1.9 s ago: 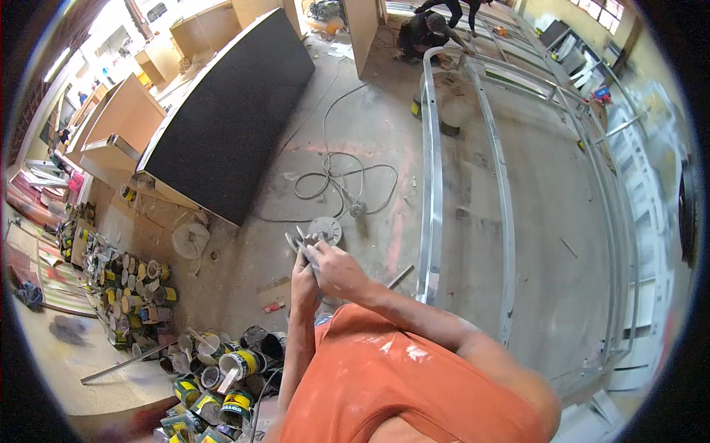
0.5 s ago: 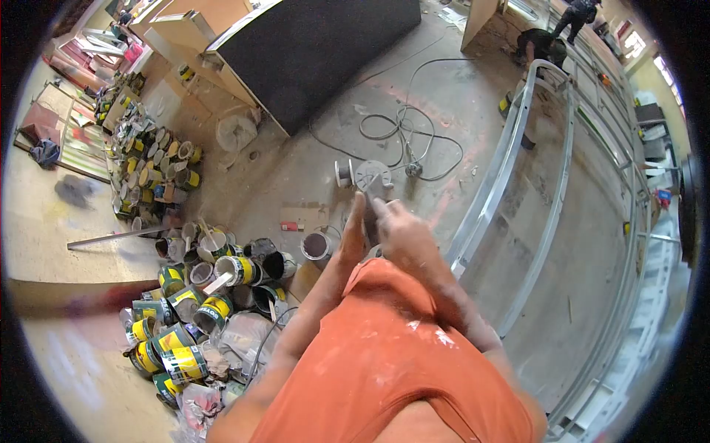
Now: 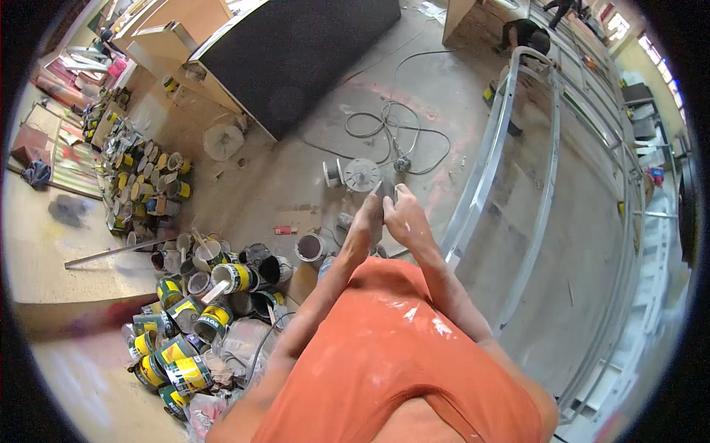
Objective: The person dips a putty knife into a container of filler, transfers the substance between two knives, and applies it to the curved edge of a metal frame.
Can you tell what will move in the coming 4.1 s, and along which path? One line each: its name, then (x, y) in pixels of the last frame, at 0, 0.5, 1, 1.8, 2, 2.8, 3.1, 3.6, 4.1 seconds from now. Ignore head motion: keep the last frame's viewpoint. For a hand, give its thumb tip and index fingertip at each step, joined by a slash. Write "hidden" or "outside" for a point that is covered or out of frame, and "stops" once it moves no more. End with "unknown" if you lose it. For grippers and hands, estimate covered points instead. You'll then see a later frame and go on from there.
large putty knife with wooden grip: (378, 205) (399, 201) (401, 219) (420, 223) (408, 214) (416, 192) (412, 195) (416, 199) (420, 197)
small metal putty knife: (388, 197) (417, 198) (442, 200) (447, 210) (448, 212) (446, 219) (449, 213) stops
left hand: (368, 193)/(389, 193) (393, 198)/(406, 200) (395, 196)/(413, 201) (406, 194)/(418, 195) (394, 194)/(408, 194) (409, 188)/(414, 185) (409, 192)/(408, 187) (399, 180)/(412, 181) (403, 177)/(410, 180)
right hand: (384, 205)/(385, 186) (411, 197)/(412, 191) (446, 192)/(438, 196) (424, 231)/(427, 223) (432, 222)/(438, 210) (444, 219)/(437, 224) (448, 215)/(443, 223) (435, 222)/(436, 224) (446, 223)/(449, 219)

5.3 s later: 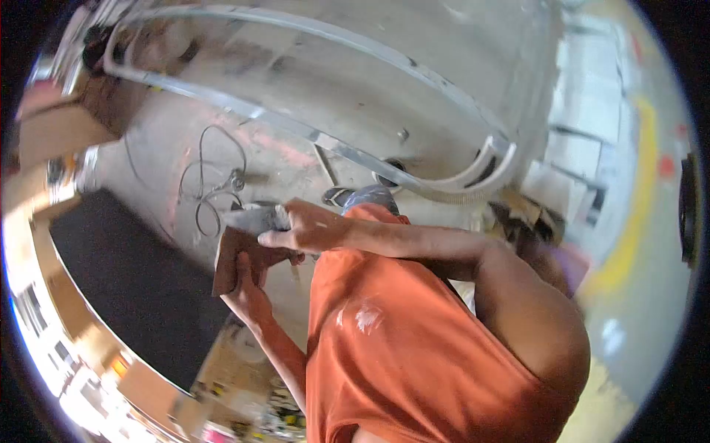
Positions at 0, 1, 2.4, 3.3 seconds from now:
large putty knife with wooden grip: (238, 261) (275, 121) (368, 267) (423, 329)
small metal putty knife: (253, 220) (346, 122) (383, 288) hidden
left hand: (242, 254)/(235, 245) (271, 122)/(276, 110) (358, 275)/(360, 264) (434, 322)/(434, 315)
right hand: (264, 240)/(252, 227) (350, 119)/(338, 122) (386, 282)/(382, 266) (399, 314)/(413, 309)

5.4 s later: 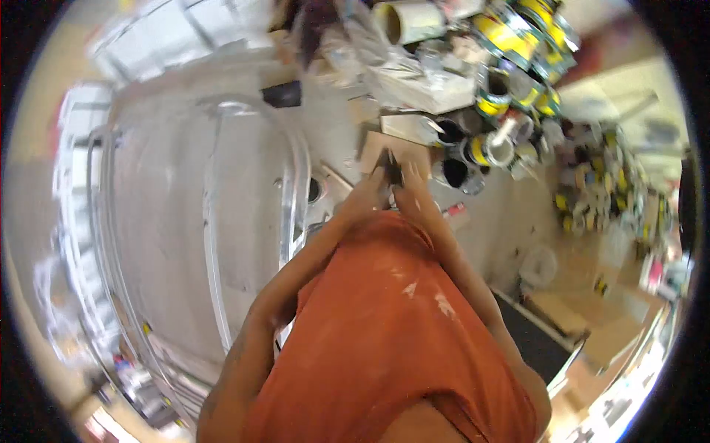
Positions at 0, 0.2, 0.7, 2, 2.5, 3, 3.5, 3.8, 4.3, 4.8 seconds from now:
large putty knife with wooden grip: (384, 172) (364, 202) (388, 201) (270, 177) (269, 180) (266, 178) (270, 175) stops
small metal putty knife: (396, 171) (439, 174) (469, 206) (262, 171) (259, 176) (256, 172) stops
corded electric palm sander: hidden hidden hidden (397, 243) (394, 242) (378, 265) (359, 277) (375, 290) (398, 323) (452, 321)
left hand: (385, 182)/(385, 180) (348, 182)/(364, 187) (388, 177)/(396, 180) (268, 181)/(265, 181) (269, 184)/(265, 185) (264, 182)/(261, 186) (271, 180)/(269, 183) stops
right hand: (398, 181)/(401, 161) (446, 172)/(434, 180) (446, 213)/(448, 218) (393, 246)/(398, 244) (394, 245)/(395, 247) (393, 246)/(392, 252) (373, 279)/(369, 284) (389, 295)/(386, 297) (402, 328)/(403, 327) (459, 331)/(461, 328)

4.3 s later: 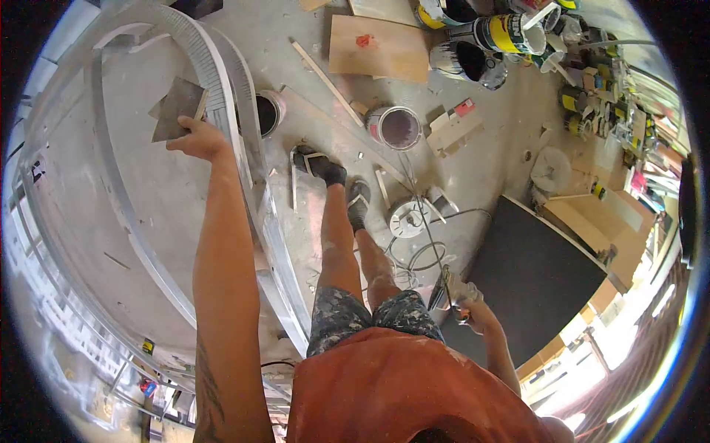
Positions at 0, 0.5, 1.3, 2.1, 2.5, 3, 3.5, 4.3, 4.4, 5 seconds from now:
large putty knife with wooden grip: (180, 111) (179, 109) (178, 112) (183, 165) (182, 161) (180, 163) (183, 161) stops
small metal putty knife: (158, 110) (158, 112) (158, 115) (166, 167) (167, 158) (168, 159) (170, 157) stops
corded electric palm sander: (453, 292) (528, 278) hidden (47, 85) (300, 52) (252, 55) (220, 71) (222, 110) (231, 116) (223, 108)
left hand: (181, 111)/(177, 128) (180, 113)/(176, 130) (176, 119)/(174, 136) (184, 165)/(184, 179) (187, 162)/(189, 175) (187, 164)/(189, 174) (191, 161)/(191, 170) stops
right hand: (461, 299)/(460, 295) (540, 292)/(541, 287) unknown

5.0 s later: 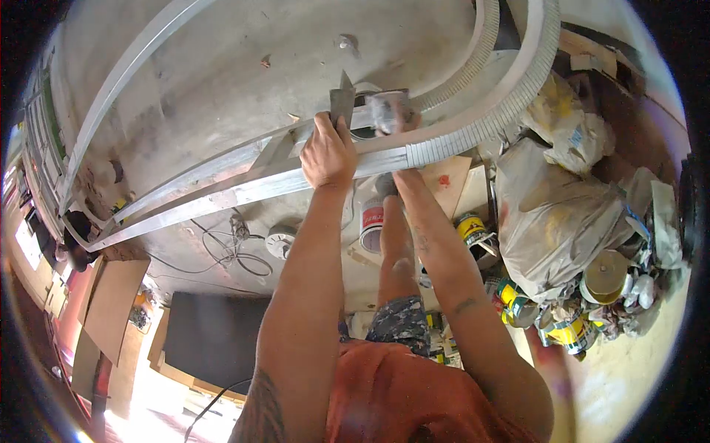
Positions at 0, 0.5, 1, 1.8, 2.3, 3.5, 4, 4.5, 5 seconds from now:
corded electric palm sander: (389, 111) (435, 96) (401, 111) (412, 112) (436, 100) (463, 82) (479, 73) (499, 18) outside
right hand: (377, 127)/(395, 99) (434, 111)/(441, 88) (390, 121)/(408, 94) (400, 134)/(410, 106) (424, 113)/(441, 87) (461, 90)/(468, 76) (479, 94)/(486, 71) (497, 21)/outside (500, 3)/outside

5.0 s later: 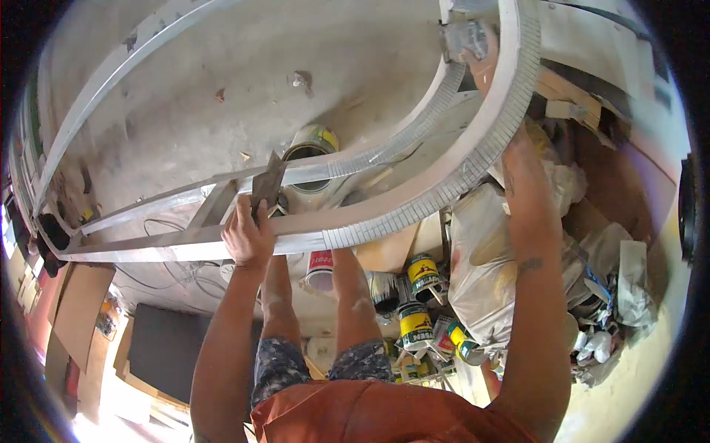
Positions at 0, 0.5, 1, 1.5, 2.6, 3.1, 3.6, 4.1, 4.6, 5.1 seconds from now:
corded electric palm sander: (465, 40) (459, 35) (449, 64) (476, 42) (464, 77) (434, 119) (348, 171) (380, 160) (422, 133) (339, 176)
right hand: (466, 48)/(483, 19) (462, 43)/(476, 12) (450, 79)/(455, 45) (469, 48)/(490, 23) (471, 83)/(481, 61) (434, 132)/(450, 108) (346, 182)/(362, 165) (379, 173)/(390, 146) (413, 142)/(437, 129) (339, 199)/(341, 177)

